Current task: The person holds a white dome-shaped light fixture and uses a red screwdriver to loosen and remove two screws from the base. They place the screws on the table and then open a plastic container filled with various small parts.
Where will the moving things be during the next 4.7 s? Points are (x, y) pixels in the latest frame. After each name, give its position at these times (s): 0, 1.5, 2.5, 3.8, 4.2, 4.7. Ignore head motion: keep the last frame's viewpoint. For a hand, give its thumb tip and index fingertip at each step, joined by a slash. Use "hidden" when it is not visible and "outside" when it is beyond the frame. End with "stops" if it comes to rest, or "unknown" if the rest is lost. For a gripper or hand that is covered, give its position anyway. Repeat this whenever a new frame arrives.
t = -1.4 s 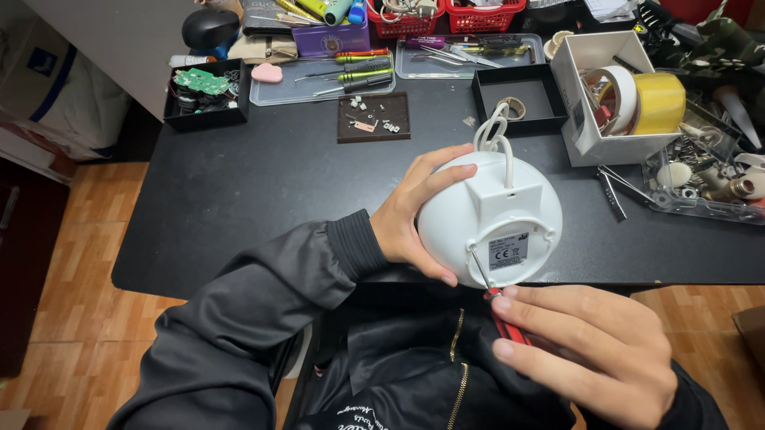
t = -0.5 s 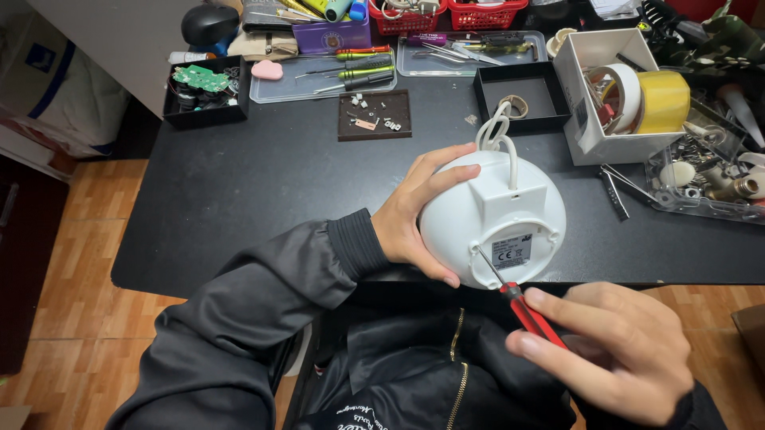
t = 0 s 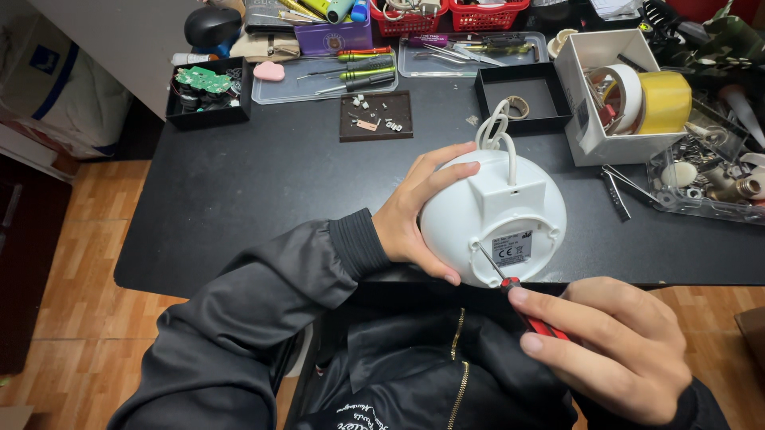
right hand: (543, 341)/(531, 331) (525, 343)/(514, 332) (521, 334)/(513, 334) (494, 339)/(521, 336) (514, 333)/(513, 334) (509, 340)/(513, 337)

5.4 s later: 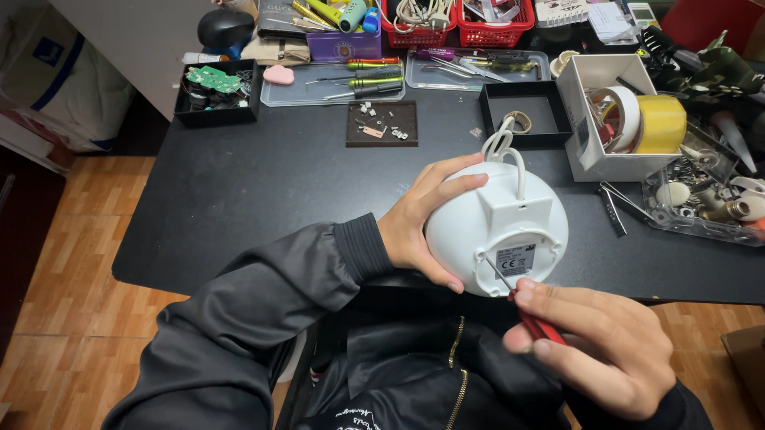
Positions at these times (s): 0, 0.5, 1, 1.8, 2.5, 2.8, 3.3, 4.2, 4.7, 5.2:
white dome-shaped light fixture: (497, 228) (496, 226) (497, 229) (491, 223) (476, 234) (477, 222) (484, 219) stops
red screwdriver: (530, 319) (540, 339) (526, 327) (553, 269) (569, 235) (554, 263) (561, 246) stops
left hand: (461, 294)/(483, 180) (460, 292)/(481, 178) (460, 295)/(483, 180) (452, 280)/(476, 171) (422, 231)/(473, 161) (420, 207)/(467, 154) (391, 161)/(374, 95) (390, 164)/(378, 102) (392, 156)/(382, 90) (388, 154)/(382, 84)
right hand: (508, 334)/(536, 340) (526, 345)/(504, 343) (512, 345)/(514, 343) (693, 330)/(666, 292) (550, 244)/(534, 189) (509, 312)/(535, 177) (509, 294)/(533, 168) (515, 292)/(534, 167) stops

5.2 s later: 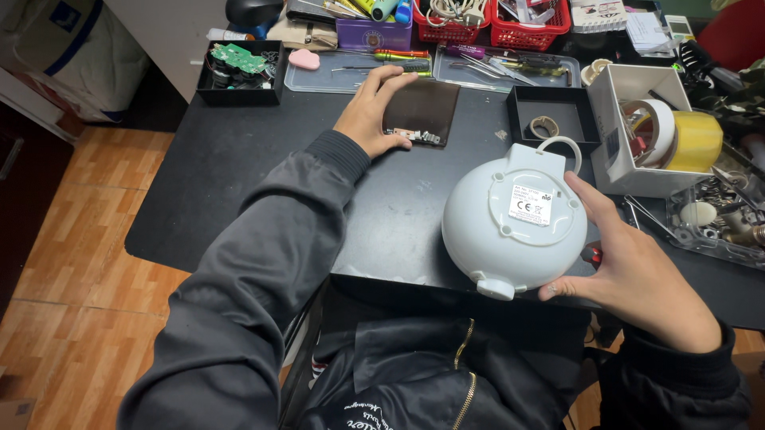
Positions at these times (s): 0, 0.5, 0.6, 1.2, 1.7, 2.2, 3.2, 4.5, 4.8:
red screwdriver: (593, 254) (623, 255) (632, 253) stops
small dark screw tray: (421, 112) (407, 140) (404, 144) (403, 164) (408, 174) (408, 173) (411, 179) stops
left hand: (411, 148)/(414, 76) (406, 176)/(400, 106) (405, 184)/(395, 109) (412, 150)/(382, 140) (425, 179)/(398, 131) (410, 204)/(424, 136) (417, 171)/(420, 175) (414, 174)/(432, 158) (410, 169)/(425, 165)
right hand: (537, 296)/(570, 174) (564, 285)/(583, 178) (573, 276)/(588, 179) stops

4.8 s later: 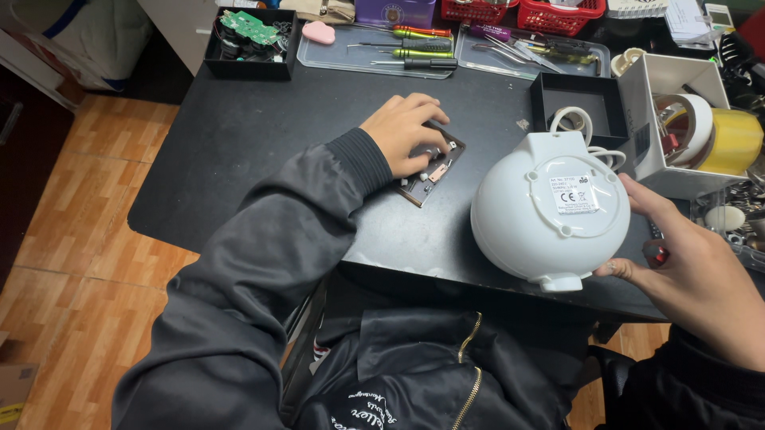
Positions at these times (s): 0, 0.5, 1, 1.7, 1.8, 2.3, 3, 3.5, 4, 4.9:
white dome-shaped light fixture: (550, 214) (550, 214) (548, 213) (549, 213) (550, 212) (519, 209) (492, 200) (479, 199) (491, 200) (493, 200)
red screwdriver: (659, 253) (658, 253) (656, 253) (658, 253) (657, 255) (617, 252) (577, 256) (691, 215) (677, 207) outside
small dark screw tray: (428, 166) (428, 166) (428, 166) (434, 161) (434, 157) (409, 112) (411, 99) (417, 97) stops
left hand: (428, 155)/(444, 152) (429, 155)/(441, 158) (425, 139)/(449, 138) (434, 209)/(468, 138) (427, 195)/(465, 138) (391, 146)/(418, 115) (399, 117)/(427, 87) (447, 138)/(477, 132) (465, 125)/(510, 140) (456, 137)/(505, 138)
right hand: (599, 273)/(622, 178) (599, 273)/(623, 178) (598, 273)/(622, 178) (597, 271)/(620, 172) (596, 270)/(621, 173) (566, 267)/(592, 172) (528, 263)/(568, 178) (642, 199)/(689, 152) (642, 200)/(677, 157) (749, 249)/(762, 240)

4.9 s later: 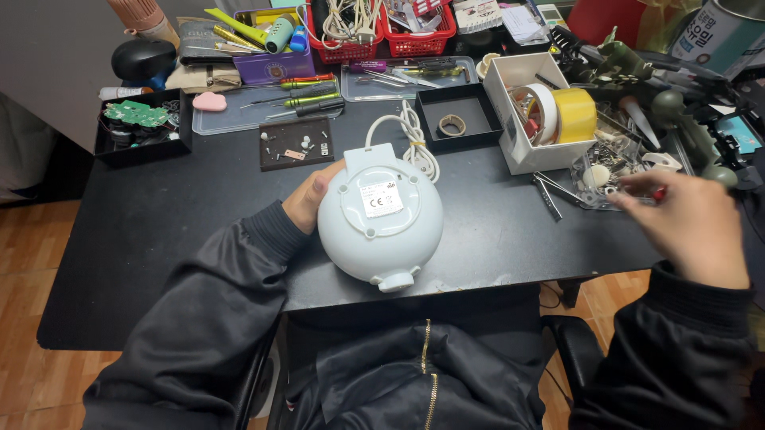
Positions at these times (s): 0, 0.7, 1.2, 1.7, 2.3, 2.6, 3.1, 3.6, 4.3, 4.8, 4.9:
white dome-shaped light fixture: (380, 220) (381, 219) (382, 219) (380, 221) (381, 221) (381, 219) (382, 220) (381, 219) (373, 218) (340, 200) (340, 189)
red screwdriver: (656, 193) hidden hidden (629, 293) (633, 357) (620, 381) (618, 394) (633, 404) (594, 374) (562, 326) (566, 319)
clear plastic container of small parts: (631, 150) (640, 170) (638, 191) (640, 213) (633, 252) (619, 266) (601, 273) (575, 284) (505, 279) (470, 252) (469, 249)
left hand: (319, 177)/(382, 162) (320, 178)/(380, 163) (321, 178)/(382, 165) (325, 177)/(378, 166) (325, 178)/(379, 166) (325, 177)/(379, 165) (325, 177)/(379, 166) (326, 176)/(378, 164) (327, 172)/(369, 160) (302, 140)/(331, 123) (297, 135)/(321, 115)
right hand: (610, 198)/(619, 188) (598, 223)/(618, 219) (588, 246)/(606, 236) (589, 272)/(613, 268) (587, 335)/(615, 324) (599, 350)/(606, 346) (607, 360)/(598, 357) (612, 388)/(613, 368) (552, 371)/(577, 350) (533, 322)/(544, 314) (534, 314)/(540, 304)

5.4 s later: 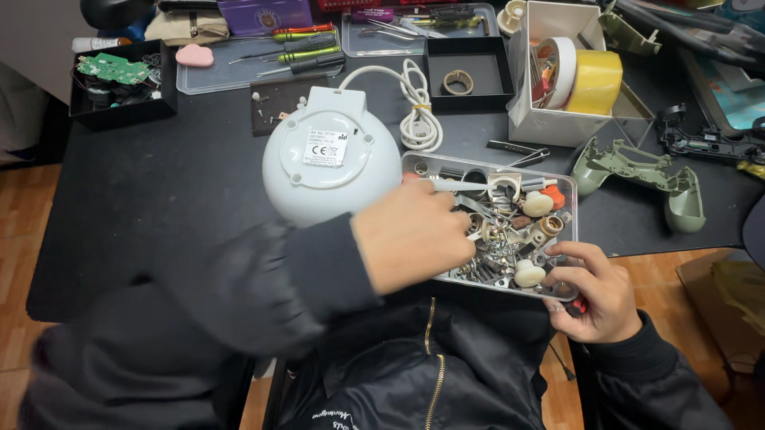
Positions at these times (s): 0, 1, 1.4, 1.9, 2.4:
left hand: (443, 248)/(438, 254) (427, 250)/(433, 255) (449, 245)/(450, 251) (449, 247)/(444, 258) (435, 255)/(434, 246)

